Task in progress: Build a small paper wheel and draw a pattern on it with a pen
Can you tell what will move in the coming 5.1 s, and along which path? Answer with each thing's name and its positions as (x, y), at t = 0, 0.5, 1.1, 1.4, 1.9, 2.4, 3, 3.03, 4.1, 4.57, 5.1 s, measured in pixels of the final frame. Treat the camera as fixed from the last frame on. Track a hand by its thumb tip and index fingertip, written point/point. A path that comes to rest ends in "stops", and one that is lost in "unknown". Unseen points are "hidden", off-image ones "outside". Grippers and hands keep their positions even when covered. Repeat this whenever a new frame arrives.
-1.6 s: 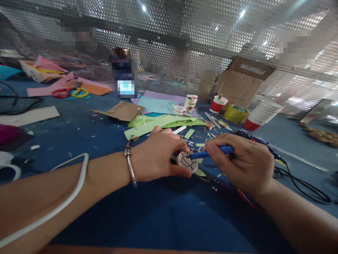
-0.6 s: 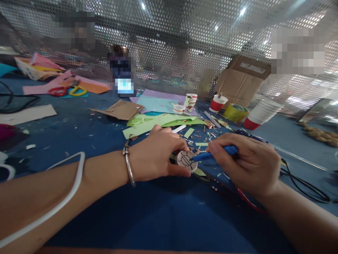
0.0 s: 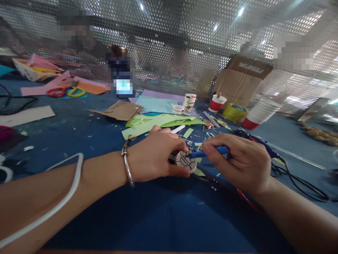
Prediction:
right hand: (204, 145)/(205, 151) (205, 146)/(204, 152) (209, 144)/(210, 154) (202, 148)/(202, 155) (202, 146)/(203, 152) (203, 144)/(204, 151) (207, 140)/(208, 148) (208, 140)/(208, 148) (206, 142)/(206, 147) (210, 140)/(210, 147) (204, 145)/(206, 152)

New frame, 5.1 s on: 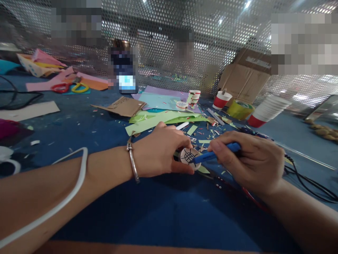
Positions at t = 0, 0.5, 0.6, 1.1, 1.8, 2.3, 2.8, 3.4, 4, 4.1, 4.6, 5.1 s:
blue marker pen: (216, 153) (218, 149) (219, 149) (223, 148) (221, 149) (221, 151) (221, 154) (224, 152) (224, 154) (225, 154) (229, 155) (224, 162)
right hand: (211, 142)/(212, 149) (216, 136)/(216, 146) (216, 136)/(217, 145) (222, 135)/(222, 144) (217, 138)/(220, 147) (217, 138)/(222, 149) (216, 140)/(220, 152) (218, 138)/(221, 149) (218, 139)/(221, 152) (218, 139)/(222, 151) (221, 140)/(226, 153) (218, 146)/(221, 159)

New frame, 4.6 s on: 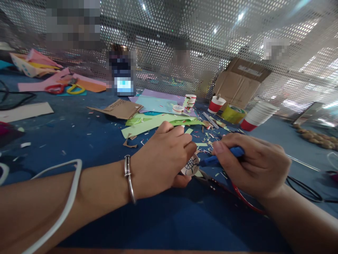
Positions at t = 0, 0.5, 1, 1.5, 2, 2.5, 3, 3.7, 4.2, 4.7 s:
blue marker pen: (221, 157) (217, 164) (213, 165) (213, 164) (215, 163) (215, 166) (214, 166) (212, 165) (214, 166) (211, 164)
right hand: (214, 142)/(218, 156) (211, 149)/(214, 161) (208, 152)/(211, 162) (209, 151)/(212, 162) (210, 150)/(214, 162) (208, 151)/(214, 164) (208, 153)/(212, 164) (210, 153)/(211, 163) stops

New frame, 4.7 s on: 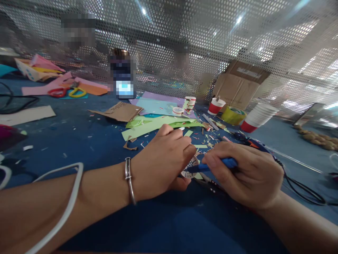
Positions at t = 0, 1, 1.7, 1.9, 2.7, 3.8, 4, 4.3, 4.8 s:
blue marker pen: (211, 167) (210, 166) (208, 169) (210, 170) (209, 167) (215, 160) (210, 160) (210, 159) (212, 158)
right hand: (209, 155)/(209, 165) (206, 156)/(205, 164) (206, 159)/(205, 168) (207, 159)/(206, 169) (206, 158)/(203, 167) (211, 152)/(211, 158) (207, 152)/(207, 158) stops

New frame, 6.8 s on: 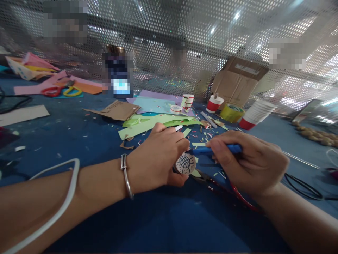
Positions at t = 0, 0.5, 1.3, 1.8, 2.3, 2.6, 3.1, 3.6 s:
blue marker pen: (215, 150) (210, 152) stops
right hand: (210, 141)/(210, 148) (206, 145)/(206, 151) (206, 144)/(206, 151) (206, 144)/(207, 151) (207, 144)/(208, 151) (208, 143)/(207, 150) (204, 146)/(207, 152) (208, 144)/(209, 152)

